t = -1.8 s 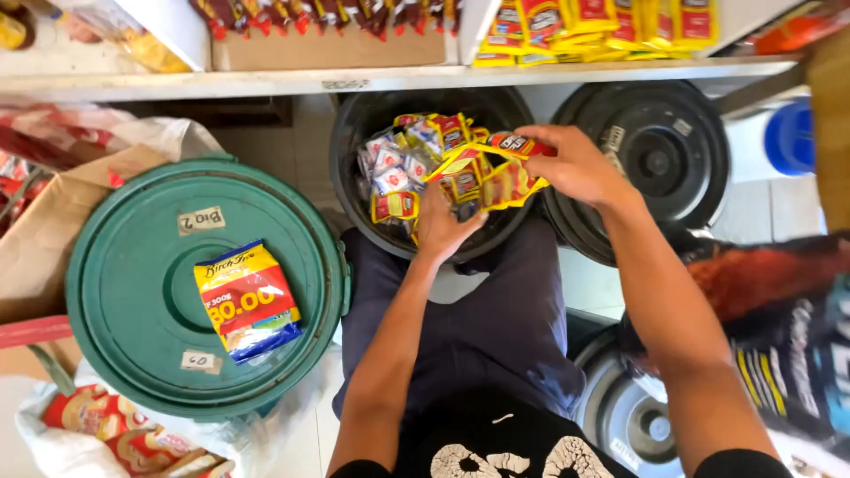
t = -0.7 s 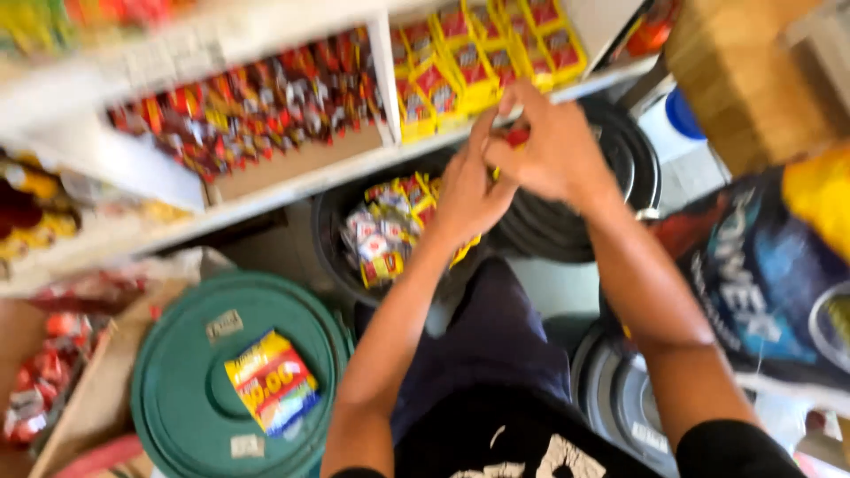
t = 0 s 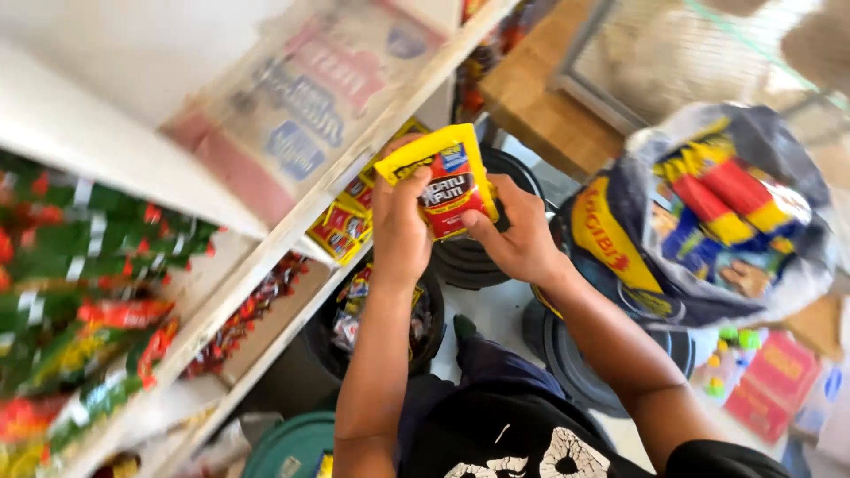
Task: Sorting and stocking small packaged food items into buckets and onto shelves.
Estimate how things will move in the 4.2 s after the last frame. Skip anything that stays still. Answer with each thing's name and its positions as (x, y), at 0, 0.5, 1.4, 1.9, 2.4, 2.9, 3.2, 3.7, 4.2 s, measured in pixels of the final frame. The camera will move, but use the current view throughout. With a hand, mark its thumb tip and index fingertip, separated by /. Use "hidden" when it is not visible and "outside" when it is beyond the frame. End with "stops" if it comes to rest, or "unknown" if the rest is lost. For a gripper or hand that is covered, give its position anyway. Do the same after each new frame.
yellow and red sachet strip: (442, 183) (715, 236) outside outside outside outside (732, 274) (697, 303) (678, 282)
left hand: (420, 172)/(422, 140) (705, 214)/(732, 199) outside outside outside (756, 367)/(775, 350) (625, 267)/(634, 270) (595, 245)/(571, 210) (642, 288)/(604, 206)
right hand: (466, 214)/(472, 182) (693, 241)/(737, 201) outside outside outside outside outside outside/(823, 321) (714, 266)/(694, 256)

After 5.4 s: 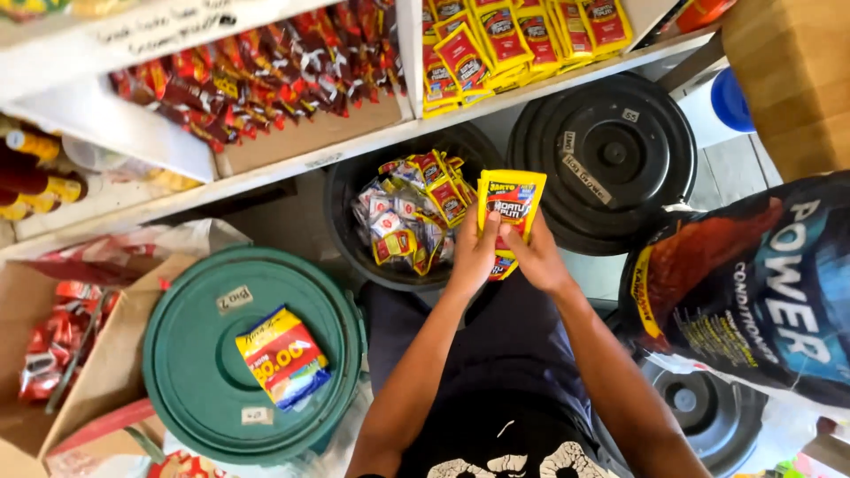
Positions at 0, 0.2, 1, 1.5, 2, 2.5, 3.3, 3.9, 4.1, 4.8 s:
yellow and red sachet strip: (506, 216) (510, 264) (564, 120) (549, 29) (500, 35) (500, 35) hidden hidden hidden hidden
yellow and red sachet strip: (445, 193) (445, 193) (445, 193) (445, 193) (445, 193) (445, 193) (437, 188) (467, 227) (479, 279) (533, 313)
left hand: (496, 210)/(501, 202) (496, 254)/(503, 244) (407, 270)/(396, 259) (389, 270)/(373, 262) (383, 274)/(366, 267) (379, 274)/(361, 268) (378, 275)/(363, 269) (396, 286)/(380, 273) (444, 271)/(455, 271) (490, 244)/(490, 219)
right hand: (504, 228)/(507, 199) (501, 279)/(503, 246) (569, 124)/(571, 97) (529, 2)/outside (494, 83)/(497, 38) (461, 134)/(466, 101) (447, 215)/(458, 196) (475, 243)/(472, 234) (481, 282)/(475, 266) (583, 412)/(575, 383)

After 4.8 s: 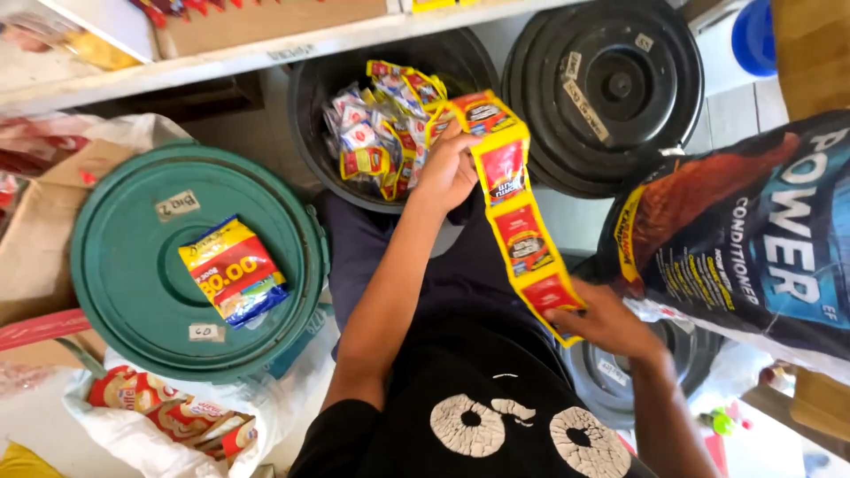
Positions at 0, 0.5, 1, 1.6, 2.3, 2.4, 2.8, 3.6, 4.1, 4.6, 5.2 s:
yellow and red sachet strip: (511, 212) (518, 123) (514, 191) (553, 144) (570, 155) (574, 158) (611, 164) (474, 206) (488, 214) (479, 210) outside
left hand: (474, 136)/(477, 111) (505, 156)/(507, 95) (542, 202)/(532, 118) (569, 178)/(578, 118) (577, 179)/(579, 173) (576, 179)/(587, 159) (540, 253)/(556, 137) (431, 158)/(457, 119) (471, 180)/(483, 144) (487, 183)/(473, 139) (434, 209)/(425, 192)
right hand: (549, 317)/(545, 290) (519, 192)/(555, 109) (531, 156)/(533, 135) (572, 149)/(586, 114) (620, 145)/(693, 95) (608, 158)/(679, 83) (669, 141)/(666, 129) (524, 295)/(510, 247) (494, 213)/(485, 183) (480, 218)/(488, 175) outside

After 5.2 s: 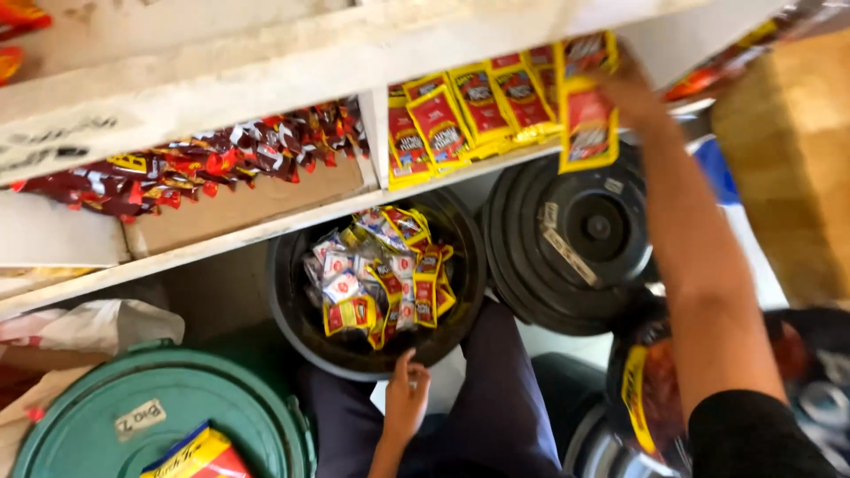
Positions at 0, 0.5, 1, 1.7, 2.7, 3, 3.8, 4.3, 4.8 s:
yellow and red sachet strip: (587, 104) (569, 107) (551, 110) hidden hidden hidden hidden hidden hidden
yellow and red sachet strip: (428, 285) (428, 285) (428, 285) (423, 287) (476, 368) (478, 373) (460, 178) (454, 105) (433, 124)
left hand: (427, 373)/(415, 351) (426, 372)/(417, 354) (395, 354)/(388, 345) (387, 349)/(374, 344) (451, 353)/(456, 336) (472, 358)/(471, 339) (392, 334)/(377, 330) (394, 343)/(384, 346) (393, 345)/(384, 348)

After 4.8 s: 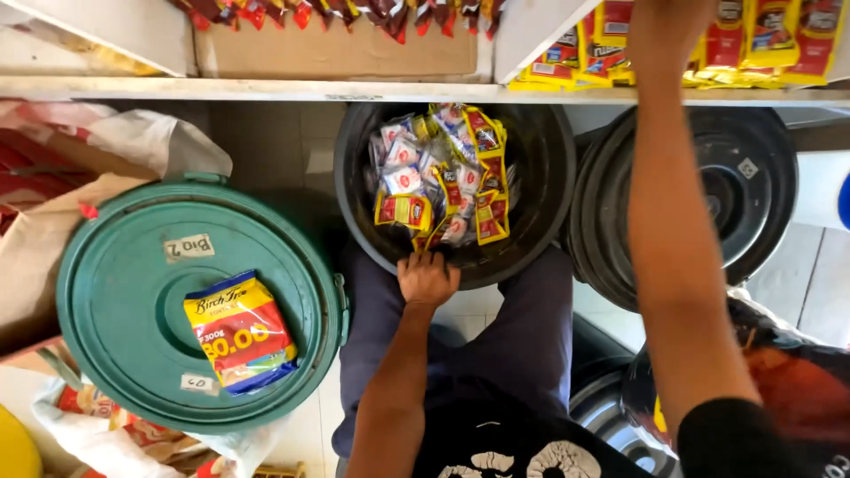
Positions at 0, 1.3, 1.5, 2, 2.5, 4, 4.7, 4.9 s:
yellow and red sachet strip: (489, 183) (599, 238) (538, 280) (596, 269) (646, 327) (578, 297) (532, 283) (551, 321)
left hand: (449, 262)/(438, 261) (547, 294)/(551, 283) (595, 309)/(593, 299) (632, 314)/(589, 281) (735, 372)/(747, 294) (716, 331)/(694, 289) (579, 257)/(572, 221) (601, 320)/(589, 283)
right hand: outside (733, 318)/(716, 269) (608, 354)/(595, 311) (640, 339)/(648, 323) (832, 438)/outside (563, 390)/(560, 345) (541, 338)/(525, 321) (546, 344)/(529, 325)

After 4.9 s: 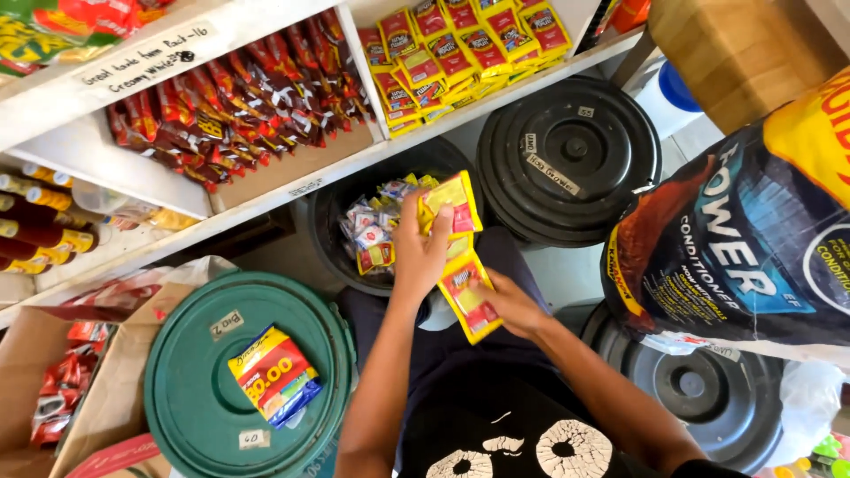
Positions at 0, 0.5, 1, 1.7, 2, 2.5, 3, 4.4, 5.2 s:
yellow and red sachet strip: (458, 255) (469, 202) (527, 138) (569, 35) (556, 29) (540, 31) hidden hidden hidden
yellow and red sachet strip: (377, 258) (377, 258) (377, 258) (377, 258) (377, 258) (377, 258) (372, 260) (438, 197) (456, 219)
left hand: (439, 206)/(427, 192) (458, 178)/(458, 179) (426, 248)/(418, 246) (417, 269)/(400, 262) (417, 270)/(404, 267) (422, 274)/(406, 267) (419, 279)/(412, 281) (466, 201)/(420, 148) (454, 209)/(429, 179)
right hand: (473, 280)/(462, 277) (480, 251)/(482, 220) (530, 134)/(526, 125) (558, 7)/outside (540, 16)/outside (546, 37)/(544, 4) (398, 251)/(399, 237) (506, 189)/(485, 199) (481, 205)/(460, 192)

